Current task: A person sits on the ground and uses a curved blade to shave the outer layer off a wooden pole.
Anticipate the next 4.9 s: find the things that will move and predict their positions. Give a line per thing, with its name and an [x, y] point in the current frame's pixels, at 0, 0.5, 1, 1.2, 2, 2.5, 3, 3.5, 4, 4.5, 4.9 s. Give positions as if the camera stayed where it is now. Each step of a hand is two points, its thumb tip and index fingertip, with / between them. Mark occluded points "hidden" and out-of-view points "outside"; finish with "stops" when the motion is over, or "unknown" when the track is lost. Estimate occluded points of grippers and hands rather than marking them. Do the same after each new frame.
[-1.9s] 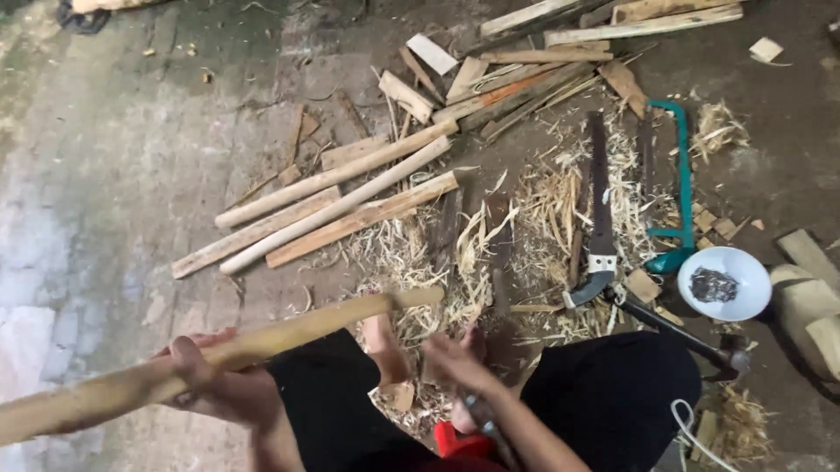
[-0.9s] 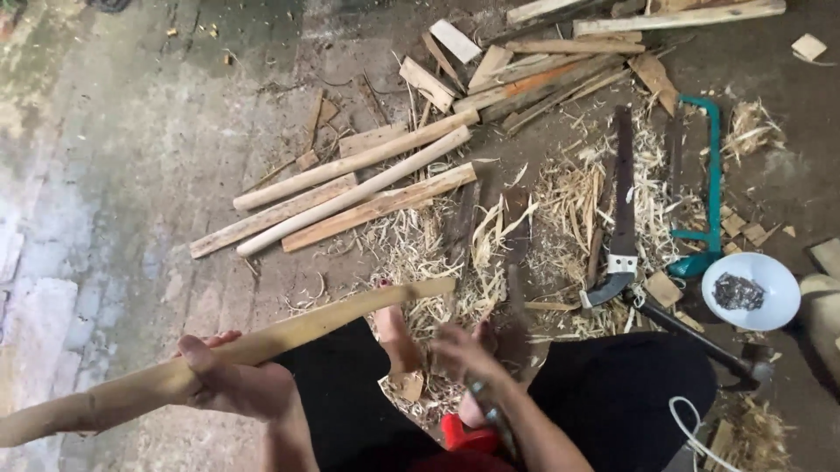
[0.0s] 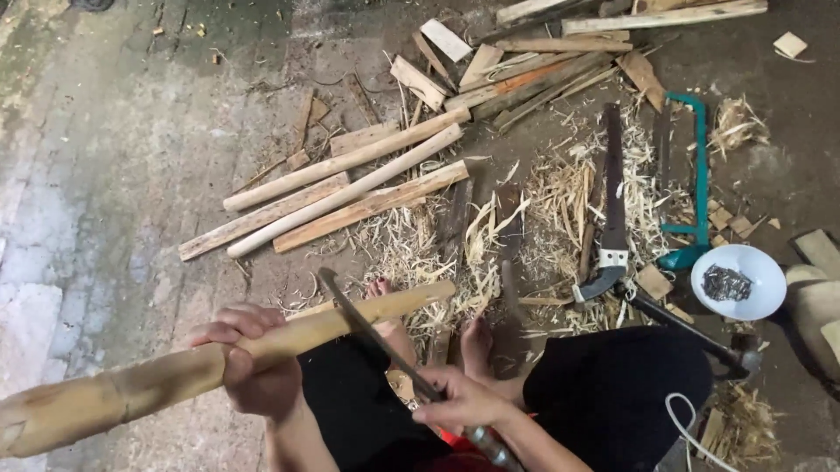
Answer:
long wooden pole: [256, 350] [259, 377] [248, 367] [243, 367] [240, 359] [233, 359] [236, 362] [238, 358] [227, 352] [236, 346] [244, 345]
curved blade with banded handle: [417, 380] [465, 374] [446, 368] [435, 376] [442, 362] [413, 386] [455, 353] [444, 355] [423, 361] [467, 337] [459, 342]
left hand: [239, 353]/[235, 338] [277, 363]/[256, 358] [267, 341]/[260, 336] [265, 344]/[242, 337] [259, 340]/[253, 336] [248, 337]/[243, 330] [243, 336]/[241, 332] [238, 337]/[239, 330] [231, 334]/[230, 327] [225, 327]/[227, 321] [218, 327]/[220, 328]
right hand: [422, 415]/[435, 402] [430, 378]/[434, 344] [428, 382]/[430, 362] [421, 395]/[422, 359] [424, 384]/[423, 366] [420, 405]/[411, 366] [423, 366]/[436, 331] [425, 370]/[431, 340] [414, 373]/[410, 356] [444, 337]/[446, 318] [441, 346]/[441, 328]

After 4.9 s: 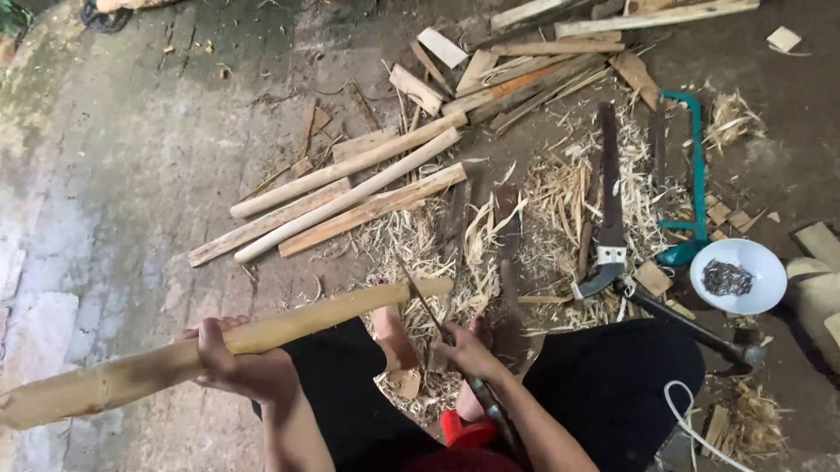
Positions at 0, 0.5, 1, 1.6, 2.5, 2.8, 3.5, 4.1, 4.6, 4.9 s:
curved blade with banded handle: [450, 341] [451, 348] [413, 364] [459, 331] [431, 356] [440, 346] [444, 345] [440, 346] [420, 363] [435, 358]
left hand: [208, 328]/[210, 329] [211, 329]/[220, 318] [188, 336]/[188, 331] [174, 330]/[177, 334] [200, 340]/[213, 336] [197, 336]/[198, 335] [204, 327]/[202, 326] [201, 332]/[202, 329] [199, 332]/[195, 328] [211, 320]/[231, 324]
right hand: [432, 346]/[432, 328] [427, 354]/[430, 337] [398, 364]/[400, 341] [432, 335]/[439, 316] [412, 353]/[414, 338] [421, 350]/[425, 341] [424, 346]/[426, 335] [423, 346]/[429, 326] [415, 361]/[417, 357] [416, 352]/[420, 331]

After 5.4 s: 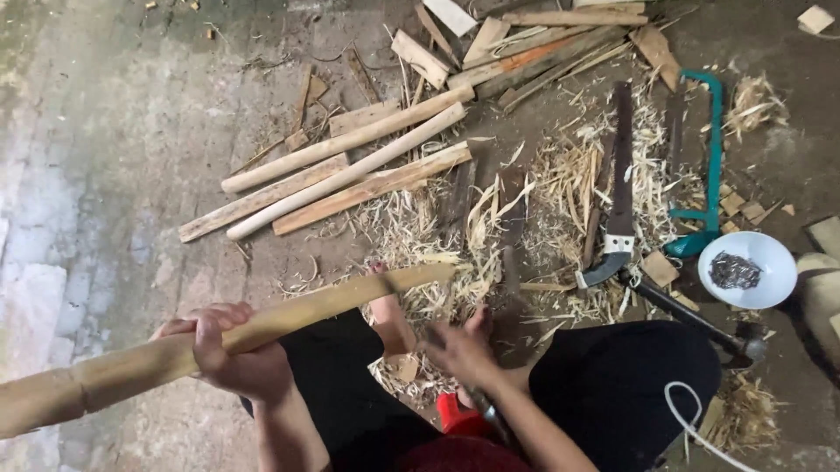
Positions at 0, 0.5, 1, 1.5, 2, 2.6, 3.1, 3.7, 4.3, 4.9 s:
long wooden pole: [239, 338] [251, 338] [260, 339] [253, 337] [261, 296] [373, 263] [354, 291] [278, 340] [256, 318] [265, 321]
curved blade with banded handle: [440, 346] [462, 335] [467, 336] [449, 348] [436, 350] [467, 332] [463, 332] [411, 351] [462, 330] [428, 340]
left hand: [196, 329]/[186, 322] [213, 335]/[195, 327] [218, 336]/[203, 330] [255, 335]/[241, 324] [302, 272]/[260, 269] [414, 275]/[367, 240] [400, 287]/[361, 274] [307, 302]/[285, 310] [261, 290]/[249, 298] [257, 289]/[280, 298]
right hand: [423, 344]/[423, 334] [441, 334]/[445, 331] [449, 337]/[450, 320] [429, 354]/[431, 340] [432, 360]/[434, 355] [467, 316]/[453, 316] [455, 306]/[452, 310] [417, 351]/[416, 356] [449, 309]/[451, 328] [413, 319]/[420, 330]

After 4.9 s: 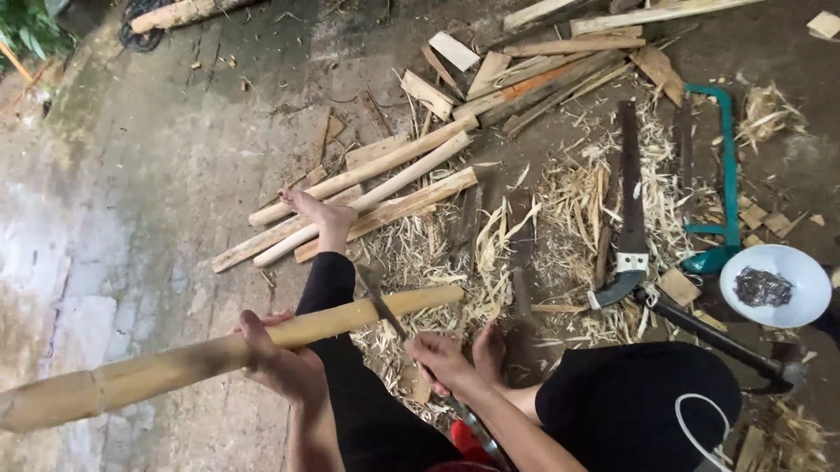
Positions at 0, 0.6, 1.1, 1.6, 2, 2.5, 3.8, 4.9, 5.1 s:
long wooden pole: [249, 347] [247, 329] [250, 330] [246, 341] [242, 337] [243, 332] [245, 319] [242, 328] [244, 328]
curved blade with banded handle: [423, 362] [456, 335] [412, 354] [445, 351] [446, 343] [432, 347] [462, 344] [456, 333] [446, 344]
left hand: [242, 318]/[264, 326] [244, 304]/[269, 307] [253, 313]/[264, 316] [259, 317]/[277, 311] [248, 308]/[256, 306] [244, 305]/[251, 299] [247, 287]/[251, 300] [235, 292]/[238, 315] [232, 294]/[247, 311]
right hand: [408, 341]/[415, 352] [440, 318]/[441, 330] [420, 329]/[403, 346] [421, 327]/[421, 337] [434, 316]/[434, 331] [422, 328]/[423, 328] [442, 319]/[441, 331] [439, 308]/[443, 322] [429, 315]/[431, 326]

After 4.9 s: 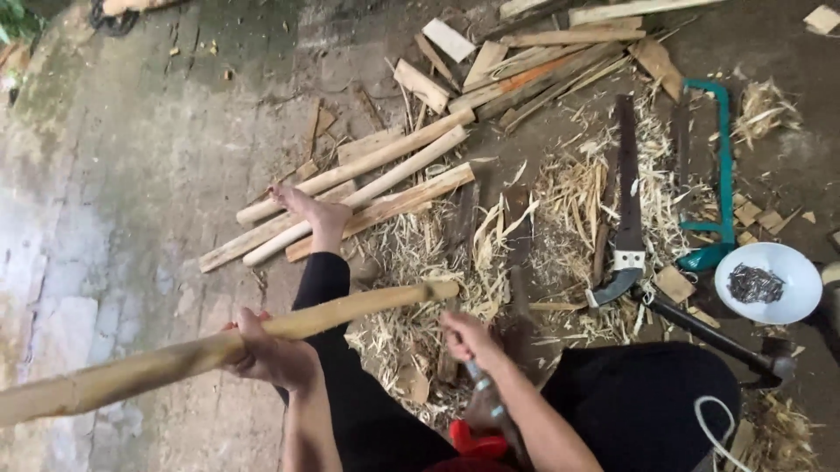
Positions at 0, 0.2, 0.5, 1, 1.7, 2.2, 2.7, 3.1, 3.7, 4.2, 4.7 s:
long wooden pole: [243, 342] [244, 342] [244, 342] [235, 350] [239, 350] [238, 353] [240, 352] [237, 356] [234, 363] [243, 349] [237, 349]
curved blade with banded handle: [458, 341] [448, 351] [425, 358] [462, 344] [460, 338] [430, 354] [429, 360] [427, 359] [454, 340] [462, 345] [479, 335]
left hand: [235, 306]/[239, 328] [232, 307]/[248, 324] [231, 316]/[237, 328] [223, 323]/[225, 337] [223, 324]/[221, 340] [224, 335]/[218, 337] [225, 331]/[225, 336] [220, 334]/[216, 336] [228, 337]/[219, 344] [232, 333]/[223, 334] [116, 384]/[147, 361]
right hand: [441, 315]/[445, 329] [431, 322]/[432, 333] [415, 336]/[417, 346] [443, 322]/[446, 333] [441, 316]/[442, 325] [420, 333]/[420, 337] [413, 344]/[414, 345] [414, 342]/[415, 343] [436, 326]/[439, 327] [446, 330]/[451, 331] [464, 321]/[469, 325]

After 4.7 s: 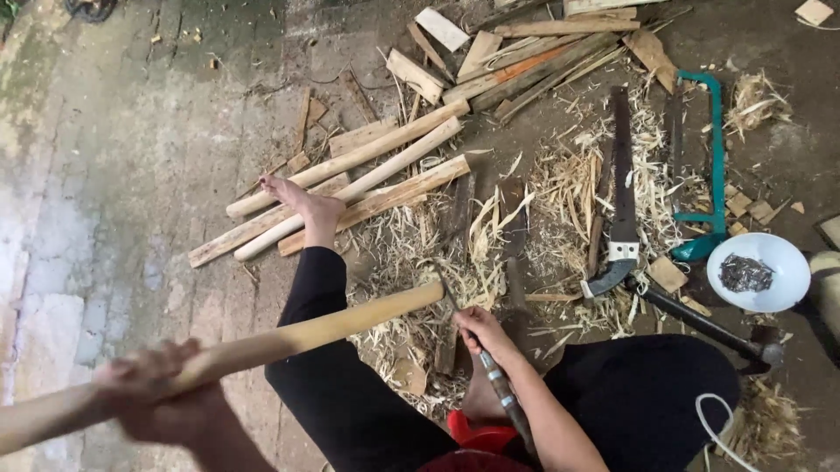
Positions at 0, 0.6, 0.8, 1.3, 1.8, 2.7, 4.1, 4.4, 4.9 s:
long wooden pole: [223, 361] [203, 322] [222, 264] [300, 205] [375, 271] [379, 286] [261, 355] [275, 348] [266, 348]
curved blade with banded handle: [471, 333] [466, 358] [472, 355] [468, 406] [467, 398] [466, 386] [420, 389] [469, 348] [470, 337]
left hand: [95, 403]/[127, 377] [145, 328]/[149, 318] [137, 278]/[143, 262] [347, 257]/[341, 238] [404, 277]/[384, 256] [413, 306]/[402, 295] [199, 339]/[199, 348] [198, 349]/[172, 328] [183, 364]/[142, 332]
right hand: [455, 319]/[460, 323] [500, 281]/[494, 294] [488, 300]/[483, 323] [434, 330]/[412, 364] [398, 390]/[386, 370] [449, 320]/[452, 321] [436, 405]/[428, 395] [464, 342]/[464, 347] [453, 324]/[453, 329]

